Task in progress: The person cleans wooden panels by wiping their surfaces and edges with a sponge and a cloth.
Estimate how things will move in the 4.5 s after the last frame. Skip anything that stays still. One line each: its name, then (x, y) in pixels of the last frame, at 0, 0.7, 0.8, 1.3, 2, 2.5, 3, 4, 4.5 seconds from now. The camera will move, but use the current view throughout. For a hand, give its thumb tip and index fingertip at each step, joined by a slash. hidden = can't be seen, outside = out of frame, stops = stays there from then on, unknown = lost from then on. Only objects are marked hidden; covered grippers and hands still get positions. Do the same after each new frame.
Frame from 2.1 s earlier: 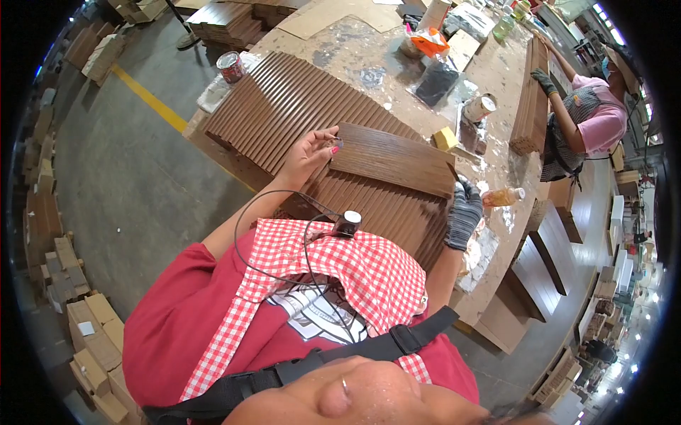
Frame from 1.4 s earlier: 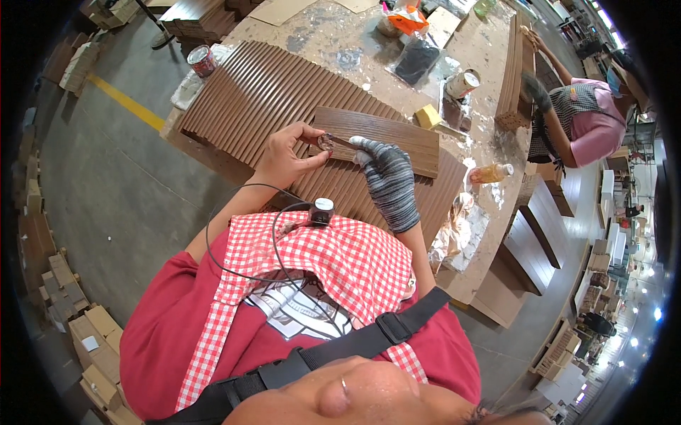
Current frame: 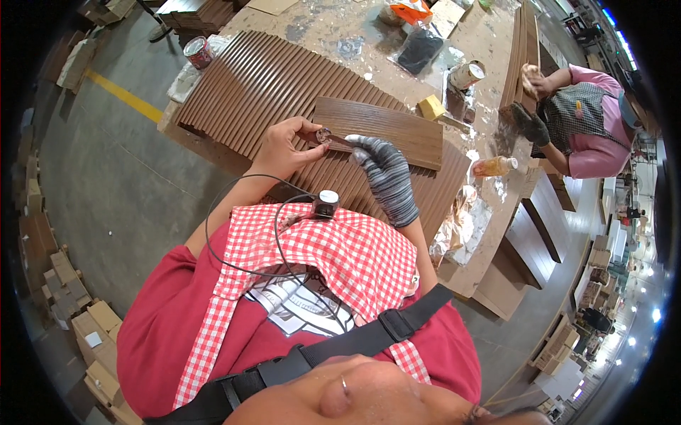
small cap of brown filler: (322, 135) (309, 114) (311, 112) (313, 113) (318, 118) (321, 121) (315, 128) (307, 112) (312, 114)
thin metal scraper blade: (338, 140) (324, 143) (325, 141) (326, 143) (336, 139) (343, 124) (326, 124) (335, 143) (328, 144)
left hand: (323, 148)/(318, 133) (302, 121)/(304, 110) (307, 122)/(308, 110) (311, 124)/(310, 108) (317, 127)/(315, 113) (320, 132)/(317, 115) (318, 140)/(318, 122) (305, 123)/(304, 111) (309, 123)/(308, 112)
right hand: (356, 154)/(351, 142) (336, 149)/(335, 137) (337, 148)/(336, 137) (338, 149)/(337, 139) (349, 147)/(350, 140) (357, 134)/(355, 127) (341, 128)/(341, 119) (349, 146)/(346, 136) (342, 152)/(342, 139)

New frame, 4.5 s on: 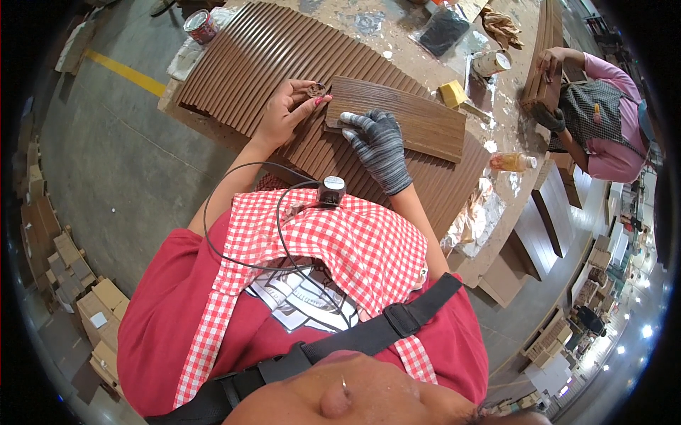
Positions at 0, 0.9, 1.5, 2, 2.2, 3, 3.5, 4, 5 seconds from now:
small cap of brown filler: (317, 90) (317, 90) (316, 90) (329, 103) (330, 113) (244, 65) (197, 54) stops
thin metal scraper blade: (333, 123) (337, 123) (336, 124) (343, 115) (338, 115) (354, 121) (351, 113) (328, 119) (182, 24)
left hand: (314, 100)/(314, 89) (314, 99)/(314, 86) (315, 100)/(315, 86) (322, 115)/(322, 97) (324, 126)/(324, 107) (248, 71)/(245, 62) (182, 66)/(168, 63) (321, 115)/(324, 115) (182, 21)/(178, 24)
right hand: (348, 132)/(348, 118) (351, 132)/(351, 118) (349, 131)/(350, 118) (357, 128)/(359, 113) (354, 128)/(356, 112) (368, 134)/(369, 119) (367, 137)/(368, 119) (341, 114)/(335, 116) (483, 175)/(492, 169)

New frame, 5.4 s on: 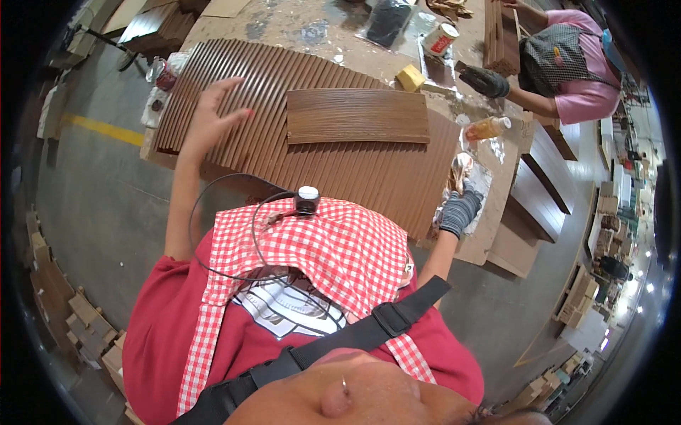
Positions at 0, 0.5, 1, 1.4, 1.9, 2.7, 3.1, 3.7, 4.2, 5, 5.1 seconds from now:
brown wooden panel: (358, 116) (358, 116) (351, 106) (376, 102) (383, 109) (357, 124) (358, 72) (314, 43) (313, 66) (337, 87) (341, 84)
stained white cloth: (458, 178) (450, 108) (368, 86) (398, 106) (392, 121) (402, 117) (432, 121) (396, 135) (395, 137) (404, 152) (409, 155)
left hand: (246, 111)/(241, 82) (259, 108)/(262, 94) (288, 114)/(291, 75) (328, 125)/(336, 74) (330, 132)/(340, 75) (335, 95)/(323, 105) (316, 57)/(318, 69) (312, 71)/(303, 59) (324, 104)/(327, 90) (343, 126)/(348, 114) (344, 126)/(349, 114)
right hand: (458, 194)/(467, 188) (442, 124)/(443, 110) (360, 96)/(367, 82) (387, 87)/(397, 75) (368, 130)/(381, 108) (370, 114)/(387, 94) (394, 107)/(408, 95) (399, 111)/(404, 100) (400, 123)/(408, 110) (411, 150)/(415, 138) (413, 151)/(417, 138)

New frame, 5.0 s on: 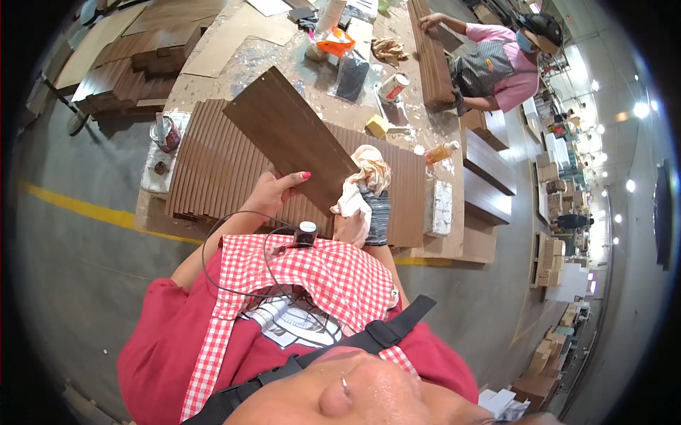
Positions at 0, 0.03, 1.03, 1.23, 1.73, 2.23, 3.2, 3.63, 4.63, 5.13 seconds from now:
brown wooden panel: (294, 138) (297, 136) (305, 141) (294, 149) (273, 149) (264, 153) (267, 144) (262, 130) (304, 163) (313, 149)
stained white cloth: (361, 186) (365, 187) (371, 199) (365, 199) (348, 182) (343, 224) stops
yellow sponge: (377, 125) (377, 125) (377, 125) (377, 125) (377, 125) (370, 128) (307, 104) (316, 196) (345, 147) (366, 152)
left hand: (303, 173)/(305, 162) (304, 172)/(306, 161) (305, 169)/(308, 161) (294, 173)/(297, 165) (258, 167)/(259, 154) (256, 178)/(257, 164) (254, 145)/(255, 131) (247, 130)/(249, 120) (285, 152)/(290, 143) (271, 180)/(270, 166)
right hand: (362, 185)/(364, 174) (364, 185)/(366, 173) (363, 195)/(372, 180) (360, 197)/(368, 182) (321, 212)/(336, 180) (367, 135)/(376, 119) (319, 112)/(316, 93) (324, 207)/(319, 186) (362, 150)/(351, 140) (376, 158)/(369, 149)

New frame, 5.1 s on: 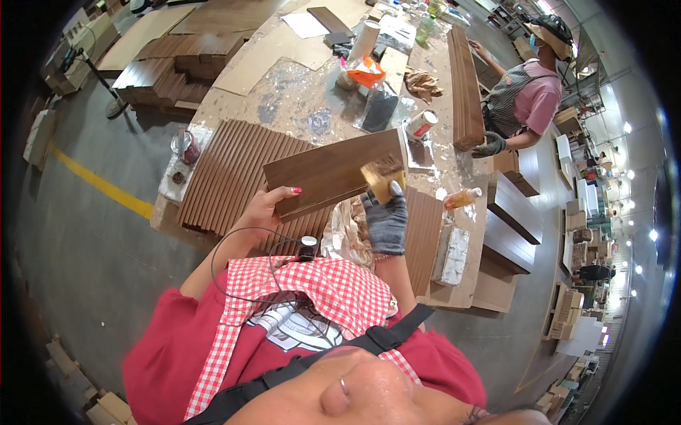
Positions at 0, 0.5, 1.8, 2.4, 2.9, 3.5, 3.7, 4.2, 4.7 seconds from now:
brown wooden panel: (335, 172) (357, 182) (346, 187) (347, 192) (356, 197) (349, 211) (344, 206) (362, 210) (354, 207)
yellow sponge: (383, 178) (309, 174) (413, 181) (426, 193) (450, 205) (468, 207) (419, 192) (321, 181) (423, 200)
left hand: (293, 194)/(294, 182) (302, 198)/(306, 190) (280, 180)/(286, 182) (267, 164)/(287, 174) (289, 173)/(304, 183) (294, 206)/(299, 207) (301, 209)/(304, 206) (310, 211)/(317, 207) (307, 201)/(310, 199)
right hand: (394, 188)/(389, 179) (306, 191)/(323, 161) (430, 182)/(426, 179) (440, 196)/(434, 190) (461, 215)/(453, 201) (471, 210)/(468, 194) (426, 202)/(428, 187) (314, 193)/(334, 174) (422, 202)/(431, 201)

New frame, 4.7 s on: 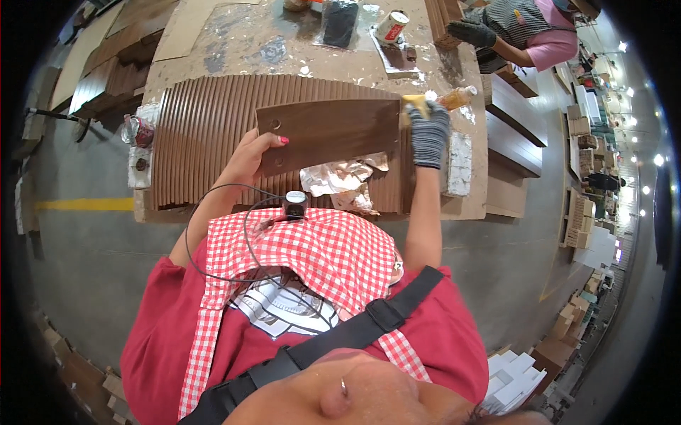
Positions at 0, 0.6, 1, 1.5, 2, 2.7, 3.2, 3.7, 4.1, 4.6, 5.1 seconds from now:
brown wooden panel: (330, 132) (324, 84) (317, 94) (242, 57) (214, 18) (203, 42) (218, 36) stops
yellow sponge: (415, 106) (293, 144) (411, 93) (418, 115) (421, 111) (422, 113) (450, 110) (368, 78) stops
brown wooden panel: hidden hidden hidden hidden hidden hidden hidden hidden (428, 159) (426, 161) (445, 144)
left hand: (278, 138)/(282, 133) (266, 113)/(275, 111) (252, 121)/(261, 117) (211, 85)/(212, 75) (213, 39)/(224, 23) (196, 73)/(206, 52) (220, 122)/(223, 107) (250, 130)/(244, 104) (248, 126)/(244, 101) (244, 130)/(241, 106) (247, 131)/(244, 106)
right hand: (414, 108)/(424, 106) (300, 164)/(303, 131) (396, 104)/(417, 95) (427, 119)/(428, 113) (425, 113)/(427, 110) (421, 118)/(423, 113) (445, 115)/(452, 111) (369, 78)/(380, 71) (425, 115)/(433, 112) (428, 163)/(429, 163) (452, 166)/(465, 162)

